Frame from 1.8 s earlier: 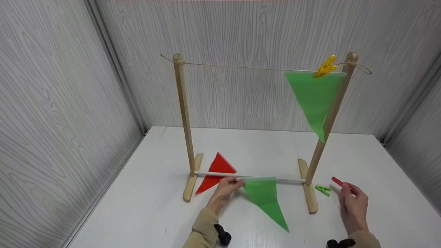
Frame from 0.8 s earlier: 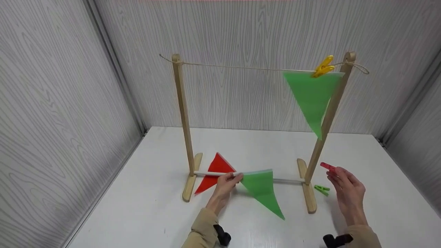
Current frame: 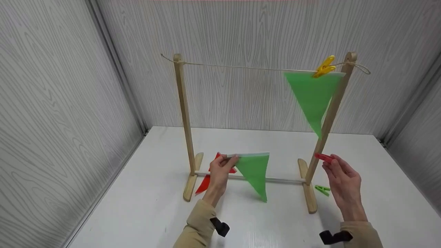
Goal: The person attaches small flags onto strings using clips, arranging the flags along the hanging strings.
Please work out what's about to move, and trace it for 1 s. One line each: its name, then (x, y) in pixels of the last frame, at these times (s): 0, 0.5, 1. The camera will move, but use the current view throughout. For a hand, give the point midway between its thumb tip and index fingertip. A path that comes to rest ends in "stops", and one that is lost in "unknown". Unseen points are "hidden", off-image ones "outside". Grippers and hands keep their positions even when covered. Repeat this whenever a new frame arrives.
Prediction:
green triangular flag: (255, 171) (254, 158) (254, 142)
red clothespin: (325, 158) (322, 151) (315, 135)
left hand: (234, 154) (232, 141) (231, 123)
right hand: (330, 156) (329, 147) (320, 130)

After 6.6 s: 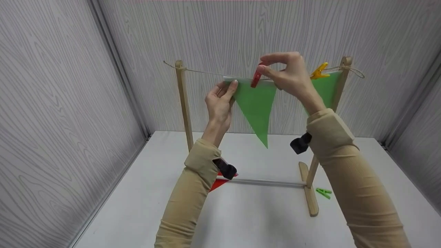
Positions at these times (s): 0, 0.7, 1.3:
left hand: (232, 79) (229, 83) (228, 94)

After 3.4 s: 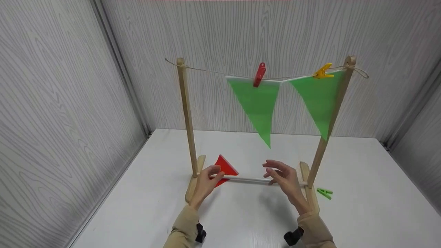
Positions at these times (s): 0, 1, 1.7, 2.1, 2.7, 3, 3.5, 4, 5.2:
red triangular flag: (223, 170) (223, 170) (222, 174) (228, 182) (234, 189) (236, 192) (239, 197) (239, 201) (238, 207)
left hand: (220, 167) (223, 184) (224, 186) (224, 185) (230, 190) (231, 190) (239, 195) stops
right hand: (263, 162) (260, 180) (260, 183) (259, 184) (258, 185) (258, 185) (255, 186) (253, 187) (251, 190)

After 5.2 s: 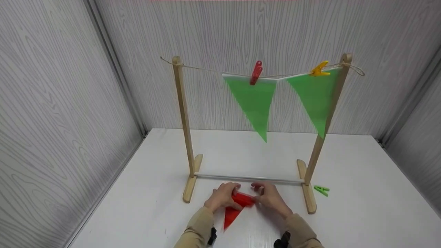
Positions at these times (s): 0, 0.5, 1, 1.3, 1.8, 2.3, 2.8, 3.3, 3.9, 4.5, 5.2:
red triangular flag: (236, 205) (236, 207) (252, 208) (252, 203) (254, 201) (254, 198) (256, 196) (252, 194) (251, 191) (248, 185) (248, 184)
left hand: (238, 193) (239, 195) (239, 187) (234, 180) (231, 181) (232, 180) (235, 180) (232, 177) (233, 170) (229, 167) (230, 168)
right hand: (249, 189) (251, 187) (254, 180) (256, 176) (257, 173) (257, 173) (258, 171) (258, 171) (263, 169) (298, 170) (322, 175)

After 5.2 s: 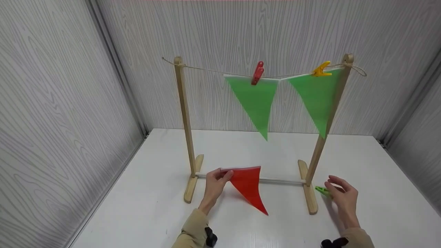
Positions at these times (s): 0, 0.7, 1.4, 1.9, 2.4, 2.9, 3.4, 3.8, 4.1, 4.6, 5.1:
red triangular flag: (249, 184) (248, 184) (248, 184) (248, 184) (248, 184) (246, 180) (229, 156) (219, 141) (214, 130) (202, 115) (200, 105)
green clothespin: (323, 191) (324, 190) (323, 190) (324, 190) (324, 187) (329, 182) (338, 166) (343, 160) (345, 149) (334, 138) (304, 115)
left hand: (231, 168) (230, 168) (230, 169) (230, 169) (230, 169) (227, 165) (209, 146) (198, 133) (191, 122) (180, 106) (180, 94)
right hand: (323, 175) (322, 184) (322, 186) (321, 187) (322, 184) (325, 179) (337, 161) (344, 151) (348, 142) (337, 132) (307, 109)

